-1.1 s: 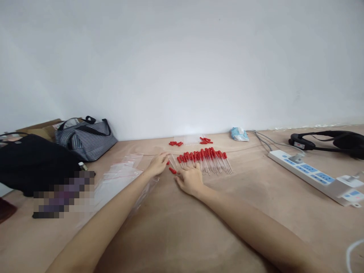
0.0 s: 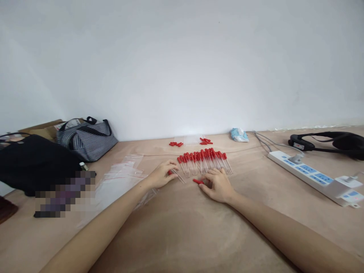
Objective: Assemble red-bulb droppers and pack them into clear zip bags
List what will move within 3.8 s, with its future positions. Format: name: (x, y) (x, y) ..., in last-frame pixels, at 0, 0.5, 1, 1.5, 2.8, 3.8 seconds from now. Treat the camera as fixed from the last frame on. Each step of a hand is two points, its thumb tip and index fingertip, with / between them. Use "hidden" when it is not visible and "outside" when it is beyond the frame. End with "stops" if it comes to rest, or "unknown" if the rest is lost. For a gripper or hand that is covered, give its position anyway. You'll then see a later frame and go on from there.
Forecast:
clear dropper tube: (179, 177) (182, 177) (183, 184) (186, 186) stops
red rubber bulb: (170, 172) (163, 173) (155, 174) stops
left hand: (178, 174)/(180, 171) (179, 178)/(179, 177) (181, 188)/(183, 189) (181, 187)/(187, 185) (185, 186)/(192, 185) (186, 187)/(192, 186)
right hand: (201, 184)/(200, 182) (199, 184)/(197, 182) (202, 181)/(200, 182) (203, 183)/(200, 183) (197, 186)/(194, 187) (193, 187)/(191, 188)

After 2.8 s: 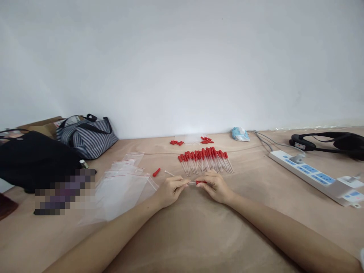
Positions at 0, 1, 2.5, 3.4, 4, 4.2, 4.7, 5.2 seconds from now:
red rubber bulb: (200, 183) (197, 184) (176, 157) stops
clear dropper tube: (191, 183) (190, 185) (178, 168) stops
red rubber bulb: (156, 172) (156, 172) hidden (156, 170) (183, 178) (184, 178) (182, 178) (180, 179)
clear dropper tube: (169, 173) (169, 173) hidden (166, 183) (195, 174) (196, 176) (193, 176) (191, 180)
left hand: (186, 185)/(193, 183) (187, 186)/(193, 185) (179, 164)/(176, 164) (161, 173)/(158, 171) (182, 178)/(187, 178) (184, 180)/(188, 180) stops
right hand: (198, 185)/(195, 185) (194, 186)/(192, 187) (204, 180)/(201, 176) (168, 185)/(172, 183) (204, 175)/(205, 180) (206, 177)/(201, 175) (204, 179)/(197, 178) (198, 186)/(193, 184)

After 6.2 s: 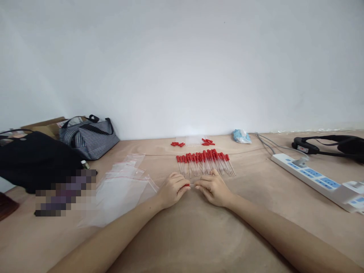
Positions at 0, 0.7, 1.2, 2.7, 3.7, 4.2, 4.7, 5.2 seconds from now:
red rubber bulb: (187, 186) (177, 170) (181, 155) (177, 159) stops
clear dropper tube: (193, 186) (186, 181) (181, 167) (178, 170) stops
clear zip bag: hidden hidden hidden (138, 170) (191, 193) (193, 194) (197, 192) (196, 193)
left hand: (189, 186)/(190, 189) (185, 174)/(182, 174) (184, 163)/(183, 162) (139, 170)/(136, 171) (183, 191)/(186, 189) (188, 196)/(188, 200) (187, 198)/(199, 187) (187, 198)/(197, 192)
right hand: (198, 187)/(193, 187) (191, 186)/(187, 184) (202, 183)/(198, 182) (200, 185)/(198, 186) (198, 206)/(193, 185) (203, 208)/(195, 187) (207, 206)/(197, 184) (200, 212)/(194, 178)

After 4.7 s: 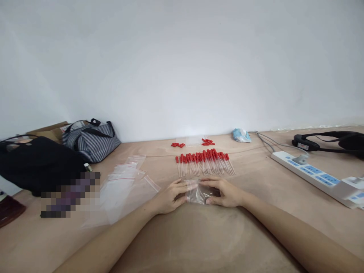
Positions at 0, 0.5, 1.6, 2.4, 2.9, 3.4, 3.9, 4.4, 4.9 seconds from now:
red rubber bulb: (181, 159) (181, 159) (181, 159) (181, 159) (181, 159) (181, 159) (182, 156) (180, 150) (148, 173)
clear dropper tube: (183, 169) (183, 169) (183, 169) (183, 169) (183, 169) (183, 169) (182, 168) (180, 164) (161, 183)
red rubber bulb: (177, 159) (177, 159) (165, 157) (184, 189) (189, 192) (187, 188) stops
clear dropper tube: (179, 170) (179, 170) (169, 172) (197, 191) (202, 194) (200, 189) stops
left hand: (188, 198)/(199, 187) (188, 197)/(197, 192) (169, 154)/(168, 154) (186, 191)/(184, 189) (184, 193)/(191, 189) (186, 193)/(186, 192) (181, 161)/(178, 162) (181, 153)/(179, 156) (153, 173)/(146, 169)
right hand: (207, 206)/(198, 184) (201, 212)/(195, 178) (201, 209)/(195, 181) (200, 209)/(194, 180) (204, 211)/(195, 180) (210, 209)/(202, 183) (205, 207)/(198, 185) stops

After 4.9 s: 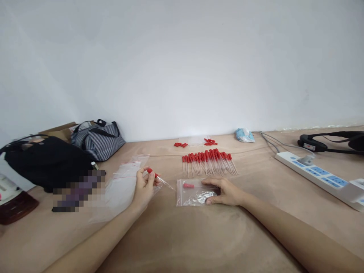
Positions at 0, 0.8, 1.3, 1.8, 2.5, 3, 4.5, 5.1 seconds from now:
red rubber bulb: (151, 172) (183, 194) (187, 192) (185, 197) stops
clear dropper tube: (164, 182) (197, 195) (201, 194) (198, 197) stops
red-bulb dropper: (185, 163) (185, 163) (185, 163) (185, 163) (165, 167) (166, 182) (190, 186) (190, 186)
left hand: (156, 172)/(149, 168) (183, 196)/(179, 194) (180, 190)/(181, 187) (184, 158)/(182, 158) (166, 162)/(165, 157) (169, 181)/(160, 178) (173, 176)/(173, 176) (195, 157)/(190, 155)

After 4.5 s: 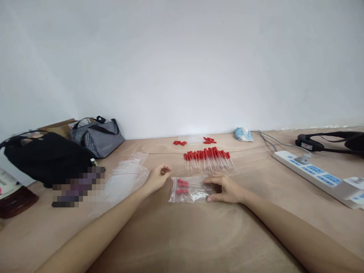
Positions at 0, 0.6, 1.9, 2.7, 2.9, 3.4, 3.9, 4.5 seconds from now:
red-bulb dropper: (185, 162) (189, 159) (156, 174) (160, 180) (172, 186) (187, 190) stops
left hand: (172, 173)/(172, 172) (194, 155)/(188, 153) (149, 167)/(145, 165) (156, 178)/(151, 175) (164, 186)/(161, 184) (179, 190)/(173, 188) (173, 177)/(170, 177) (190, 151)/(188, 151)

